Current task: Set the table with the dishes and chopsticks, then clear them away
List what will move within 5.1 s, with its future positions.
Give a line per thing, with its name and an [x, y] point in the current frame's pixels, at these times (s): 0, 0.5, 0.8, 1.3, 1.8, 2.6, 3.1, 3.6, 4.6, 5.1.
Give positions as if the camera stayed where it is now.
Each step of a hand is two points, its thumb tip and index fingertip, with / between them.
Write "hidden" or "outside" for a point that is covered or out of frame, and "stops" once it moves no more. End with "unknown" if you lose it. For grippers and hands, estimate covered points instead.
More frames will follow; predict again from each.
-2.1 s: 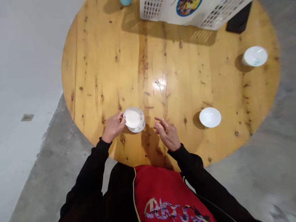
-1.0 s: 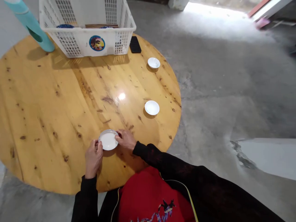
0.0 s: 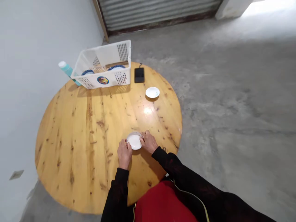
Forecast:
stack of small white dishes: [135, 141] [134, 142] [150, 153] [211, 137] [211, 120] [162, 88] [155, 91] [153, 94] [160, 90] [175, 67]
left hand: [127, 143]/[128, 142] [128, 143]/[130, 144] [143, 153]/[145, 152] [202, 138]/[202, 139] [204, 121]/[204, 122] [159, 92]/[157, 92] [154, 95]/[151, 96] [152, 97]/[148, 97] [157, 92]/[156, 93] [174, 67]/[174, 68]
right hand: [141, 137]/[139, 134] [140, 140]/[138, 142] [154, 151]/[153, 151] [218, 134]/[210, 135] [216, 114]/[208, 117] [164, 84]/[161, 88] [157, 88]/[152, 89] [154, 90]/[149, 92] [161, 87]/[160, 90] [176, 65]/[172, 69]

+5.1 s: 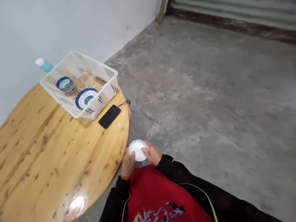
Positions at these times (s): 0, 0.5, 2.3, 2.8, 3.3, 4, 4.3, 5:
stack of small white dishes: [138, 150] [147, 136] [84, 82] stops
left hand: [133, 151]/[135, 151] [141, 138]/[144, 140] [83, 82]/[82, 82] unknown
right hand: [142, 148]/[141, 144] [149, 132]/[146, 132] [79, 80]/[82, 81] unknown

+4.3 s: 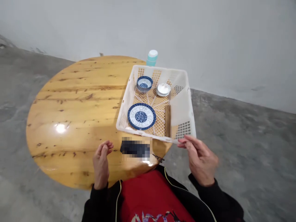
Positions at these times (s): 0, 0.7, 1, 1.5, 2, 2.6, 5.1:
blue and white patterned plate: [142, 117] [142, 117] [142, 117] [142, 117] [142, 117] [142, 117] [150, 107]
left hand: [106, 144]/[109, 142] [122, 180]/[125, 178] [143, 195]/[144, 190] outside outside [95, 199]/[94, 210] [132, 111]/[131, 115]
right hand: [186, 142]/[183, 137] [161, 189]/[157, 182] [187, 210]/[181, 201] outside outside [146, 206]/[144, 217] [160, 103]/[154, 101]

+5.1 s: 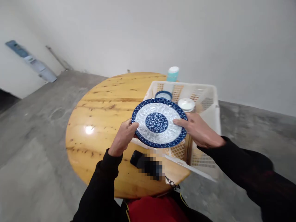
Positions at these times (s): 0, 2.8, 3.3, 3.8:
blue and white patterned plate: [159, 123] hidden [104, 113] [103, 113]

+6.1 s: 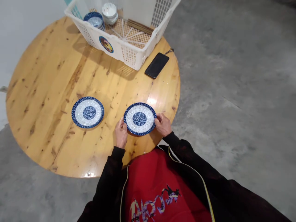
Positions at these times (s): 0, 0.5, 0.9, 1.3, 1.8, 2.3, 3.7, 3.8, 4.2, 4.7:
left hand: [126, 124]/[127, 117] [123, 121]/[123, 115] [121, 121]/[120, 115] [117, 134]/[118, 131] [125, 131]/[126, 132] unknown
right hand: [156, 119]/[154, 118] [152, 120]/[150, 118] [158, 116]/[157, 115] [176, 127]/[176, 126] [152, 129]/[152, 128] [145, 126]/[147, 127] [158, 124]/[158, 125] [162, 125]/[162, 126] [161, 129]/[162, 129] [155, 130]/[156, 129]

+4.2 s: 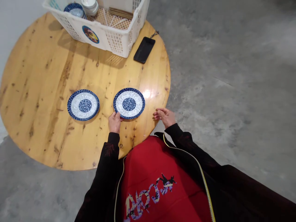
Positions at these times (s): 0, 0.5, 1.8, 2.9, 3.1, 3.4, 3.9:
right hand: [156, 110]/[157, 111] [151, 112]/[152, 112] [137, 110]/[139, 111] [150, 118]/[151, 119] [140, 134]/[140, 132] [121, 166]/[120, 162] [114, 168]/[115, 163]

